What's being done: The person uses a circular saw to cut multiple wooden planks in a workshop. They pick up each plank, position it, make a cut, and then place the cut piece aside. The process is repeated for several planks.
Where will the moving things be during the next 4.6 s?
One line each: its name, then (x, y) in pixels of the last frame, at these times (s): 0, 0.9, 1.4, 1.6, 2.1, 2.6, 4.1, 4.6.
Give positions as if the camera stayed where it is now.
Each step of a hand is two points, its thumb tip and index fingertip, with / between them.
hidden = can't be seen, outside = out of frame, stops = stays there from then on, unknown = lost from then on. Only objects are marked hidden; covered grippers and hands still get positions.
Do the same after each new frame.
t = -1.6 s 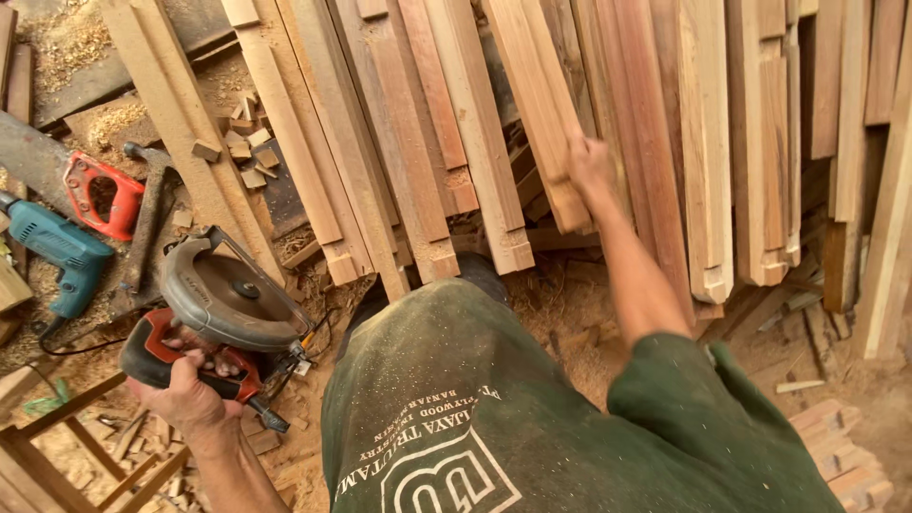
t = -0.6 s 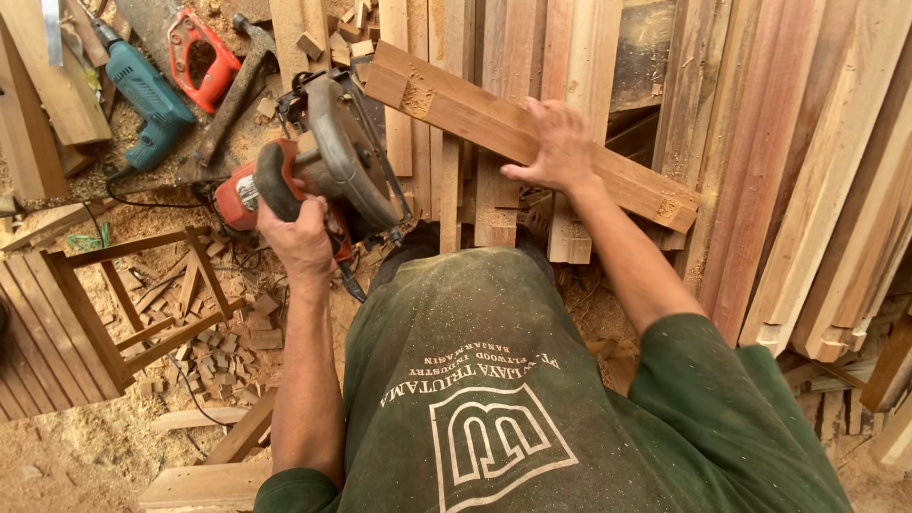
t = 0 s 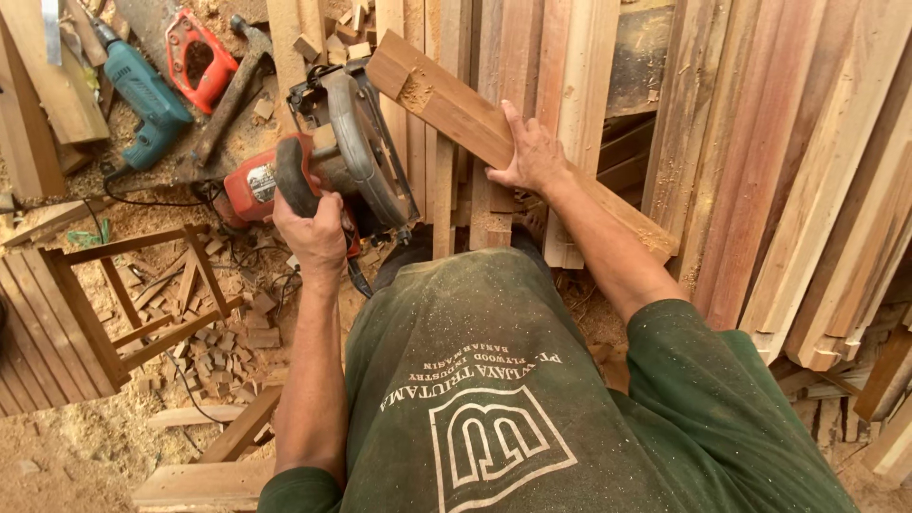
red and grey circular saw: (328, 161) (334, 158) (336, 147) (338, 142) (332, 129) (337, 99) (351, 139) (355, 129)
short notched wooden plank: (519, 148) (513, 154) (513, 162) (513, 161) (514, 160) (529, 160) (547, 137) (542, 141)
left hand: (327, 192)/(318, 181) (334, 189)/(319, 157) (331, 185)/(312, 144) (330, 178)/(317, 144) (323, 164)/(311, 132) (326, 131)/(310, 99) (352, 168)/(342, 159) (351, 161)/(336, 125)
right hand: (492, 179)/(505, 103) (477, 180)/(492, 107) (480, 185)/(495, 113) (483, 186)/(495, 116) (484, 185)/(494, 114) (491, 185)/(504, 113) (489, 108)/(513, 102) (484, 108)/(507, 98)

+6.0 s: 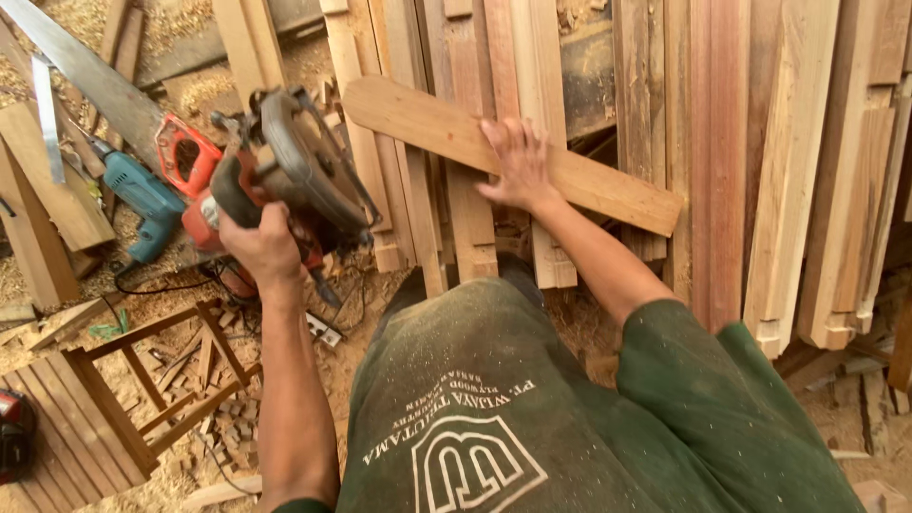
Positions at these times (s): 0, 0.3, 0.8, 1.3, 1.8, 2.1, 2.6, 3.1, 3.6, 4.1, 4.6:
red and grey circular saw: (282, 174) (259, 220) (231, 248) (241, 243) (244, 232) (241, 212) (263, 186) (265, 177) (272, 169) (269, 151) (250, 141)
short notched wooden plank: (513, 155) (465, 94) (545, 101) (461, 143) (457, 149) (450, 176) (456, 175) (457, 176) (455, 179) (457, 176) (462, 170)
left hand: (273, 205)/(243, 165) (244, 242)/(220, 209) (218, 274)/(201, 255) (225, 277)/(204, 246) (235, 266)/(213, 235) (246, 245)/(225, 214) (266, 213)/(255, 194) (265, 206)/(250, 180) (260, 197)/(247, 171) (254, 181)/(237, 149) (239, 167)/(218, 132)
right hand: (480, 175)/(486, 117) (506, 158)/(497, 91) (532, 115)/(531, 109) (474, 170)/(492, 161) (467, 195)/(471, 138) (458, 196)/(472, 157) (456, 195)/(473, 156) (455, 195)/(471, 155) (461, 197)/(480, 158) (461, 195)/(480, 155) (468, 193)/(486, 157)

